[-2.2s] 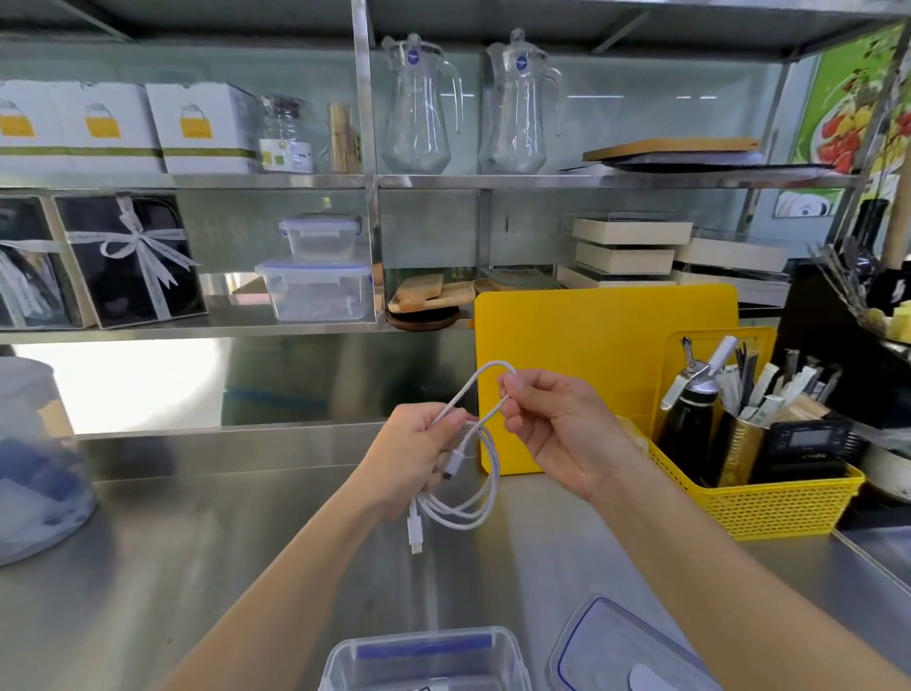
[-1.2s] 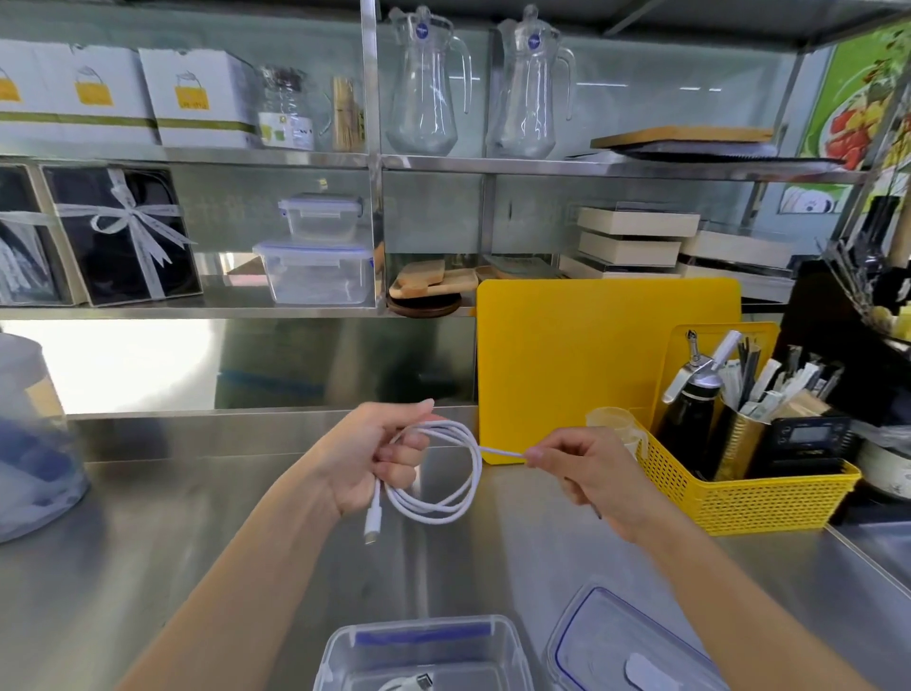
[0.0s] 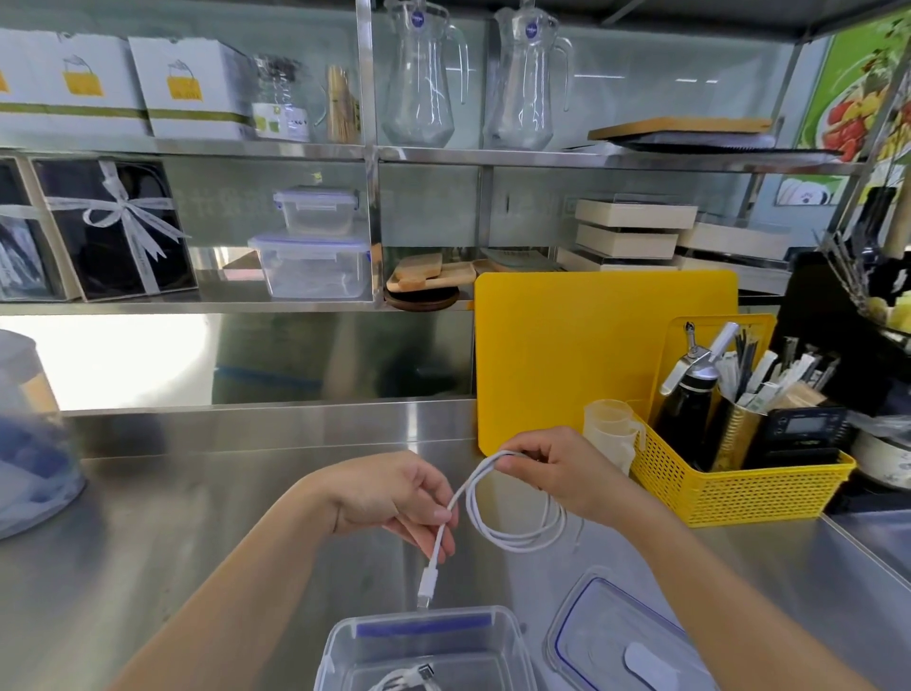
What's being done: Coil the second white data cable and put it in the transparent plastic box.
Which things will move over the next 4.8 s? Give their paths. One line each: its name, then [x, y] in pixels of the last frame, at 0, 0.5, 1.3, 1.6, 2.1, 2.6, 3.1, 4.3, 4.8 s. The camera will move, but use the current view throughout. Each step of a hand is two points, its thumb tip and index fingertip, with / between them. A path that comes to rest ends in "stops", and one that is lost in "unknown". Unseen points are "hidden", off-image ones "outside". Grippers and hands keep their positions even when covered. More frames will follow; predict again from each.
white data cable: [512, 503] [501, 502] [472, 479] [456, 497] [477, 516] [479, 529] [466, 564] outside outside
left hand: [445, 517]/[455, 526] [488, 492]/[476, 500] [437, 503]/[460, 483] [433, 485]/[448, 491] [451, 490]/[456, 495] [462, 502]/[472, 516] [446, 546]/[444, 558] [445, 652]/[451, 656] [460, 596]/[440, 599]
right hand: [491, 456]/[483, 470] [491, 457]/[499, 476] [488, 477]/[472, 480] [490, 492]/[470, 462] [481, 495]/[477, 490] [498, 496]/[497, 499] [471, 534]/[486, 518] [477, 666]/[475, 643] [494, 668]/[484, 648]

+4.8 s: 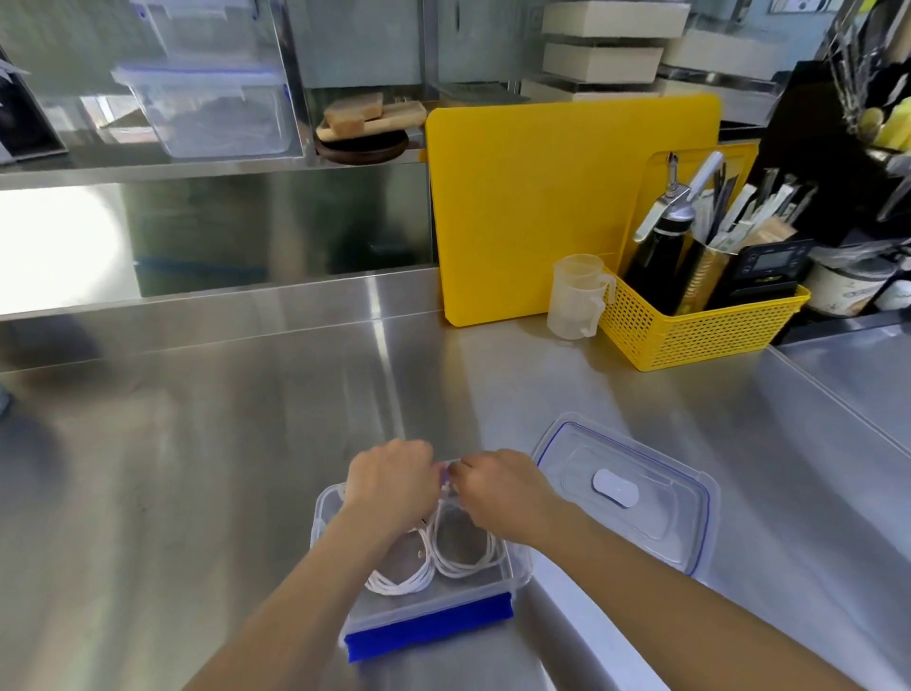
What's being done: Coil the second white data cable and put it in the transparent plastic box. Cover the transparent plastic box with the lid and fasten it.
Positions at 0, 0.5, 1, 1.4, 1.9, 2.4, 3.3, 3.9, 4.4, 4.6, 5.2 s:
clear plastic lid with blue seal: [626, 494] [626, 494] [656, 483] [685, 397] [514, 452] [341, 598] [367, 564] [378, 541] [381, 533] [384, 542] [390, 564]
left hand: [439, 454]/[420, 459] [556, 452]/[525, 395] [580, 472]/[546, 474] [527, 332]/[572, 360] [408, 381]/[392, 370] [325, 524]/[298, 488] [340, 469]/[359, 493] [348, 481]/[359, 468] [387, 474]/[387, 459] [379, 485]/[381, 465] [428, 661]/[457, 578]
right hand: [477, 507]/[467, 493] [592, 480]/[604, 442] [660, 500]/[704, 473] [738, 359]/[683, 376] [542, 426]/[559, 400] [431, 493]/[458, 450] [464, 448]/[470, 465] [439, 463]/[442, 458] stops

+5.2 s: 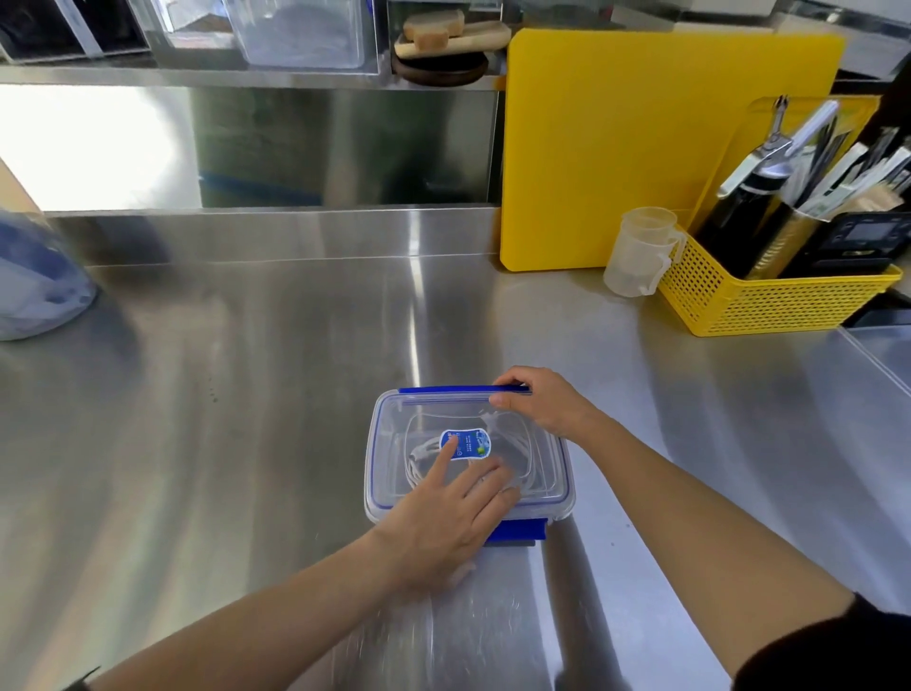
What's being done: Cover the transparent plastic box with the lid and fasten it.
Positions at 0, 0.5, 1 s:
left hand: [466, 557]/[501, 492] [487, 541]/[507, 493] [516, 523]/[518, 473]
right hand: [489, 395]/[489, 389] [482, 398]/[474, 391] [446, 396]/[466, 390]

